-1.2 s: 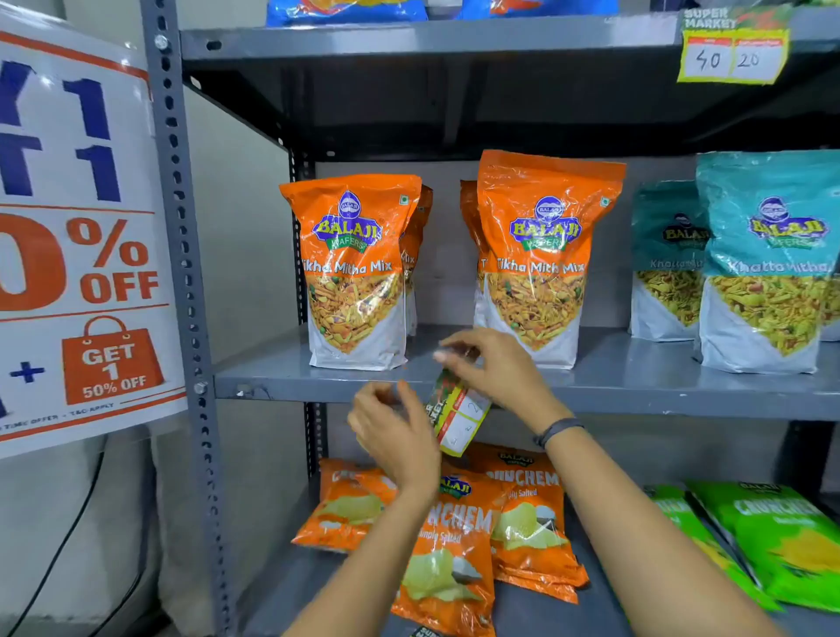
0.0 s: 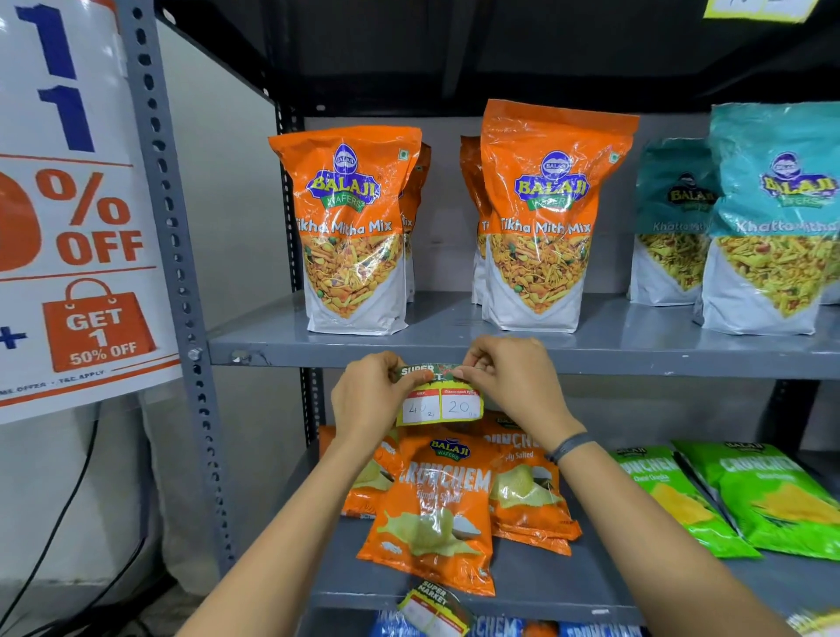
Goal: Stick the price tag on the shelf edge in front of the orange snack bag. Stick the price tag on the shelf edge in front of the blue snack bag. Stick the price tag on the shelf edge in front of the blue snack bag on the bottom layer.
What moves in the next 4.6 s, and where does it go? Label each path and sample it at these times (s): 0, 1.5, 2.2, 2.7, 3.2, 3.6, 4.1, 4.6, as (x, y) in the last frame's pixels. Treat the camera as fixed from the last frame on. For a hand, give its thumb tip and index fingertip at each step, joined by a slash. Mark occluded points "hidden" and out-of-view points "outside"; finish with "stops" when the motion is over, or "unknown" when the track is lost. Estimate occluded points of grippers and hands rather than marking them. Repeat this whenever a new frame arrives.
yellow supermarket price tag: (816, 624) (816, 624) (816, 624) (816, 624) (816, 624) (816, 624) outside outside
left hand: (431, 364)/(403, 383) outside outside outside outside outside outside outside
right hand: (449, 367)/(466, 366) outside outside outside outside outside (802, 602)/(816, 608) outside

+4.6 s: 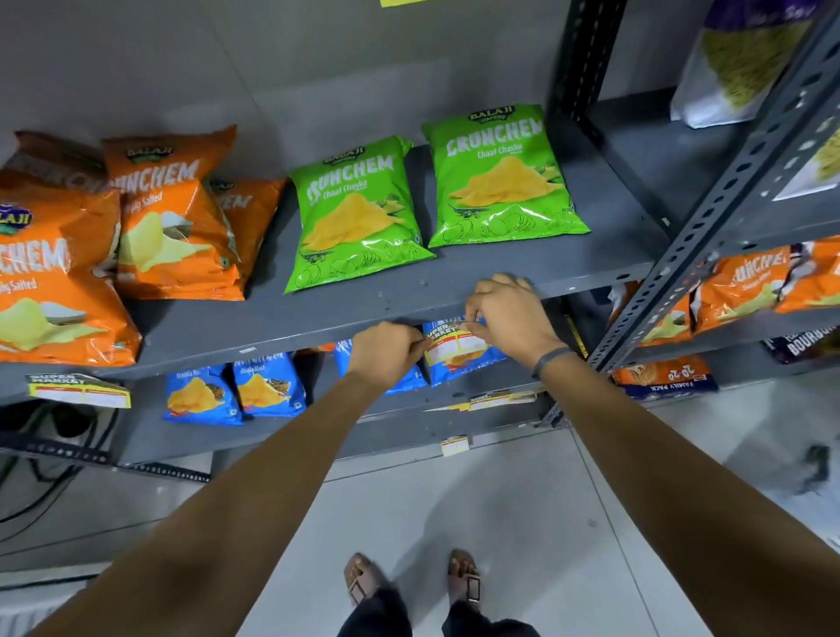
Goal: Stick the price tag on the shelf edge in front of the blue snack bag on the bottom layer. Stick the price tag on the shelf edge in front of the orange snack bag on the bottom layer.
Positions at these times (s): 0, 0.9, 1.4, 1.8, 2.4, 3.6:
yellow supermarket price tag: (453, 343) (455, 324) (465, 322) stops
yellow supermarket price tag: (79, 390) (79, 390) (79, 390) (90, 389) (78, 402) (95, 395)
left hand: (428, 335)/(411, 349) (440, 303)/(411, 311) (322, 328)/(306, 342) (39, 381)/(19, 363) (53, 386)/(20, 406) (76, 379)/(33, 401)
right hand: (472, 324)/(475, 322) (467, 308)/(477, 308) (377, 329)/(380, 325) (127, 404)/(141, 408) (101, 383)/(114, 407) (123, 373)/(140, 380)

